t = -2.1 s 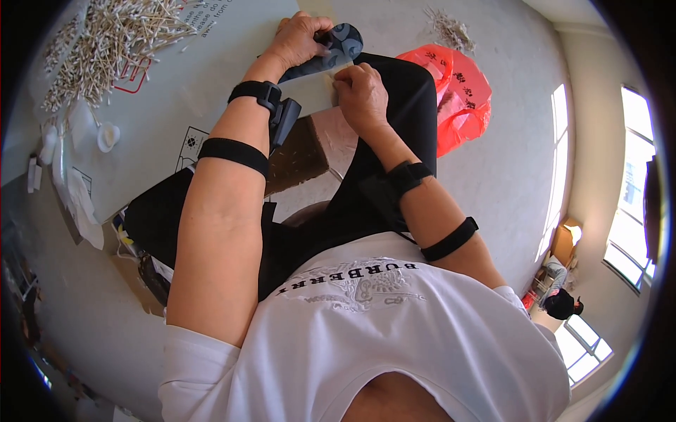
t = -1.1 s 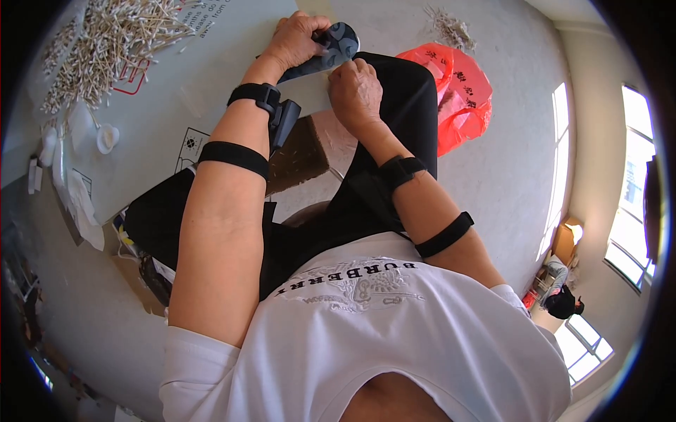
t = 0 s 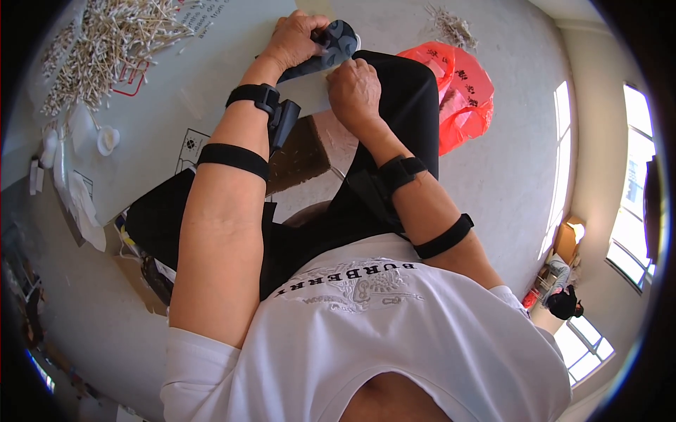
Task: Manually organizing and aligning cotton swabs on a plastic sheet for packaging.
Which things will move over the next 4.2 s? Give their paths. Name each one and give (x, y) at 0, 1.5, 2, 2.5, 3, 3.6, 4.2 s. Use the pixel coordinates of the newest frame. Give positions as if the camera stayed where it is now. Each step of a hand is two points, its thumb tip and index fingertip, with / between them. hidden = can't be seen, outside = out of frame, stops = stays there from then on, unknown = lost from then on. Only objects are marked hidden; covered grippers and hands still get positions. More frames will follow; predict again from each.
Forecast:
dark blue patterned plastic sheet: (313, 59) (319, 51) (315, 53) (316, 50) (310, 56) (325, 51) (313, 51)
left hand: (323, 48)/(328, 31) (320, 57)/(325, 30) (328, 111)/(336, 80) (299, 62)/(301, 44) (300, 73)/(300, 43) (321, 70)/(313, 38) (290, 101)/(283, 85)
right hand: (333, 78)/(340, 73) (345, 75)/(346, 77) (353, 49)/(357, 56) (347, 46)/(348, 48) (312, 39)/(316, 37) (325, 31)/(333, 32) (330, 12)/(337, 4)

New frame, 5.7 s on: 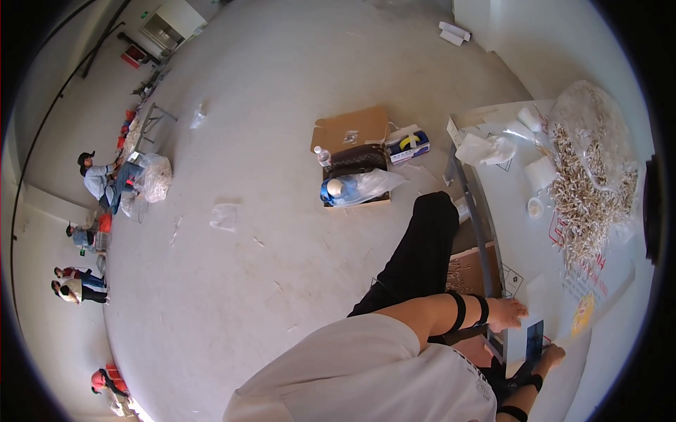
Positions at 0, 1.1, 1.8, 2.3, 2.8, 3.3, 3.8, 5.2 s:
left hand: (501, 330)/(515, 328) (522, 343)/(544, 335) (526, 350)/(546, 338) (526, 350)/(547, 338) (527, 349)/(548, 338) (526, 350)/(546, 338) (542, 333)/(548, 332) (540, 340)/(547, 327)
right hand: (549, 345)/(552, 349) (542, 341)/(543, 340) (544, 339)/(544, 341) (545, 340)/(545, 341) (545, 340)/(544, 342) (546, 340)/(545, 341) (546, 340)/(545, 341) (542, 361)/(540, 363)

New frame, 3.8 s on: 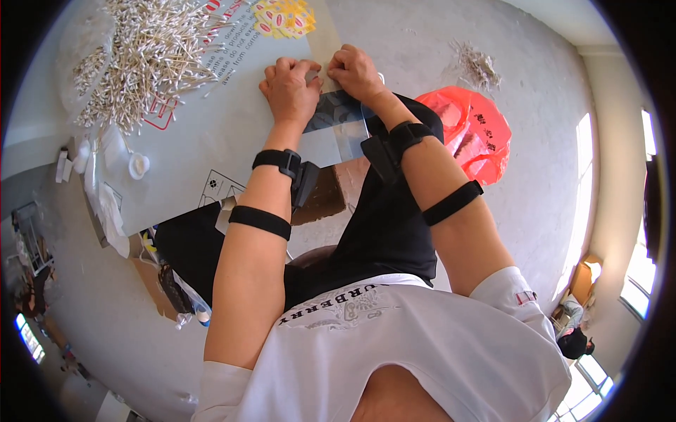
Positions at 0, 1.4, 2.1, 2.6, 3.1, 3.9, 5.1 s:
left hand: (317, 80)/(317, 70) (330, 80)/(309, 73) (313, 64)/(301, 69) (343, 129)/(331, 90) (357, 175)/(353, 134) (323, 155)/(319, 123) (328, 104)/(330, 83)
right hand: (331, 69)/(333, 70) (366, 70)/(370, 70) (333, 71)/(368, 53) (377, 90)/(383, 90) (378, 97)/(371, 102) (366, 99)/(366, 101) (358, 103)/(362, 105)

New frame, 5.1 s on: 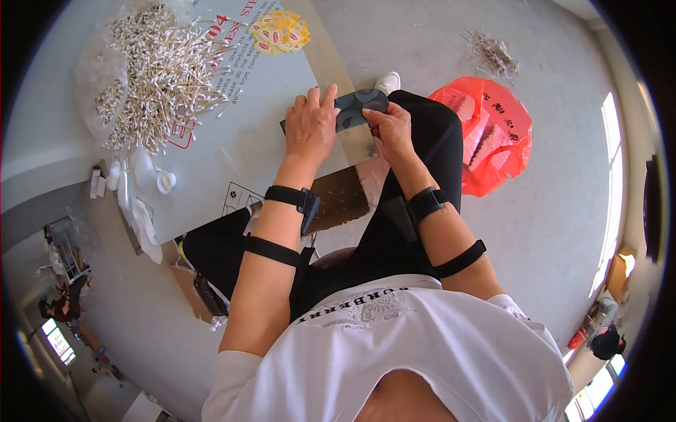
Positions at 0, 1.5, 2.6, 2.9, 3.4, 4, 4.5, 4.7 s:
small clear plastic bag: (243, 152) (243, 152) (243, 152) (243, 152) (243, 152) (243, 152) (228, 157) (234, 151)
left hand: (335, 111)/(333, 91) (329, 97)/(317, 93) (335, 126)/(328, 101) (336, 127)/(330, 101) (345, 137)/(337, 103) (331, 157)/(322, 130) (240, 162)/(215, 151) (248, 160)/(226, 149)
right hand: (364, 107)/(368, 108) (365, 110)/(370, 109) (365, 106)/(368, 109) (365, 106)/(367, 107) (371, 103)/(374, 107) (383, 95)/(384, 94) (333, 135)/(344, 141) (299, 148)/(308, 147)

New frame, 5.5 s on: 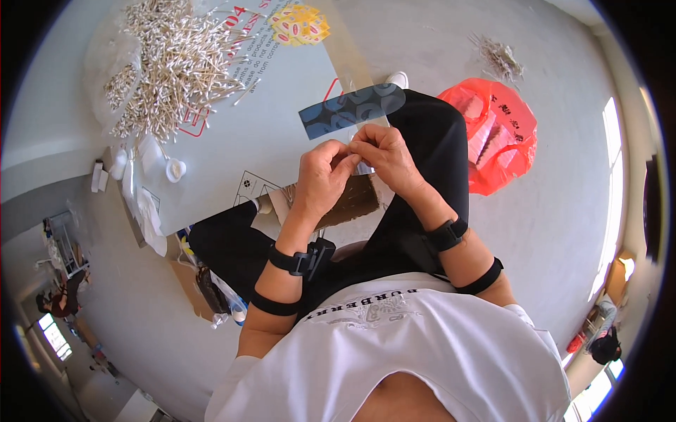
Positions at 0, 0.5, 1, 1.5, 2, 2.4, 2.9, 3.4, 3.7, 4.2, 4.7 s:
small clear plastic bag: (358, 162) (415, 102) (407, 89) (384, 77) (399, 77) (402, 83) (403, 93) (403, 96) (397, 95) (396, 96) (391, 96)
left hand: (351, 160)/(347, 157) (404, 89)/(410, 89) (395, 78)/(398, 76) (363, 80)/(368, 75) (383, 80)/(386, 79) (379, 80)/(379, 81) (367, 82)/(367, 82) (369, 85)/(369, 86) (360, 89)/(359, 88) (362, 117)/(357, 107) (357, 131)/(353, 118)
right hand: (354, 144)/(359, 151) (413, 102)/(416, 102) (405, 88)/(403, 84) (393, 86)/(397, 85) (396, 89)/(398, 89) (408, 95)/(407, 102) (383, 110)/(391, 115) (381, 106)/(388, 115) (379, 111)/(386, 122) (378, 109)/(386, 120) (397, 103)/(411, 105)

